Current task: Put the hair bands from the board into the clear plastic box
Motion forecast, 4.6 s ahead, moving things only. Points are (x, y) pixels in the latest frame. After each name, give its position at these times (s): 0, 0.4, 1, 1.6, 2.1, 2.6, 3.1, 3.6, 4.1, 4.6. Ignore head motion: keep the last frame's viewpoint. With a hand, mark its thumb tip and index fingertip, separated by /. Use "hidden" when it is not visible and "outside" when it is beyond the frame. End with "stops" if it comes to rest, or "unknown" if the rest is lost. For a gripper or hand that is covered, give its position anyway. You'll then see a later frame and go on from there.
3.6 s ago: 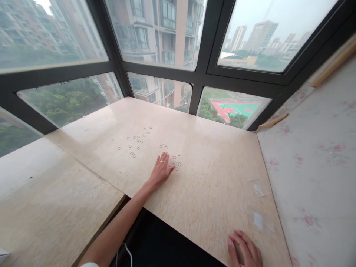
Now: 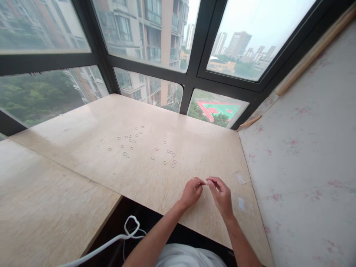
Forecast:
dark hair band: (175, 162) (175, 162) (176, 162) (188, 165) (219, 178) (245, 194) (243, 193) hidden hidden hidden
left hand: (200, 186)/(205, 186) (199, 187)/(203, 189) (199, 187)/(201, 191) (198, 187)/(205, 187) (199, 186)/(205, 187) (200, 185)/(205, 186) (200, 184)/(204, 185) (198, 184)/(203, 184) (169, 154)/(171, 152) (171, 154)/(168, 157)
right hand: (211, 184)/(208, 182) (180, 161)/(176, 157) (178, 165)/(178, 164) (188, 168)/(189, 168) (219, 177)/(221, 181) (245, 193)/(245, 196) (245, 193)/(242, 192) (231, 212)/(227, 209) (229, 210)/(226, 207) (230, 209)/(226, 207)

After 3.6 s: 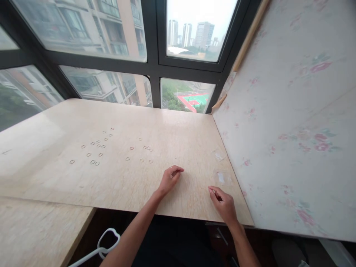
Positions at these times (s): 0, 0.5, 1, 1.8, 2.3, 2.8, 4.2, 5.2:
thin dark hair band: (148, 148) (147, 147) (147, 146) (209, 161) (222, 169) (222, 174) hidden hidden
left hand: (178, 172)/(183, 171) (145, 150)/(148, 148) (147, 150)/(145, 154) (207, 163)/(208, 163) (221, 168)/(222, 168) (215, 166)/(216, 167) (169, 169)/(171, 168) (173, 174)/(175, 174)
right hand: (211, 190)/(208, 188) (210, 188)/(208, 187) (210, 187)/(208, 186) (212, 186)/(208, 185) (212, 187)/(208, 185) (213, 187)/(208, 186) (129, 173)/(128, 166) (125, 181)/(125, 180)

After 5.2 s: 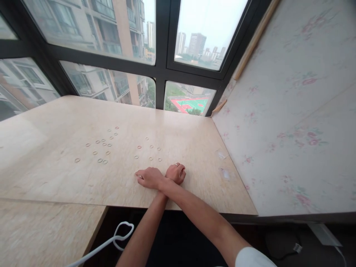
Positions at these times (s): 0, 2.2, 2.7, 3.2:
reddish-brown hair band: (98, 142) (99, 149) (114, 145) (174, 151)
right hand: (137, 178)/(136, 177) (97, 153)/(100, 151) (115, 144)/(119, 145) (175, 152)/(175, 153)

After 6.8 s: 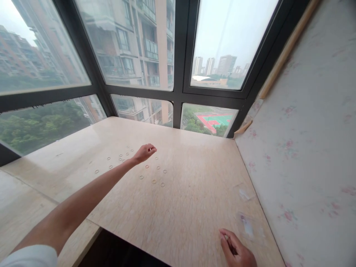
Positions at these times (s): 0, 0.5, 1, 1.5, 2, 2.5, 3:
thin red hair band: (156, 151) (197, 175) (231, 194) (255, 213) (266, 224) (264, 223) hidden
left hand: (156, 149)/(156, 153) (192, 171)/(188, 173) (214, 185)/(214, 187) (234, 202)/(235, 205) (246, 214)/(249, 217) (246, 215)/(248, 215) (216, 197)/(216, 198)

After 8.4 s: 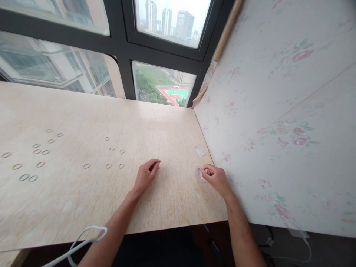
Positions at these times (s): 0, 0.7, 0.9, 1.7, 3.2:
left hand: (158, 164)/(161, 163) (158, 163)/(161, 163) (158, 163)/(161, 163) (159, 164)/(161, 163) (35, 154)/(31, 170)

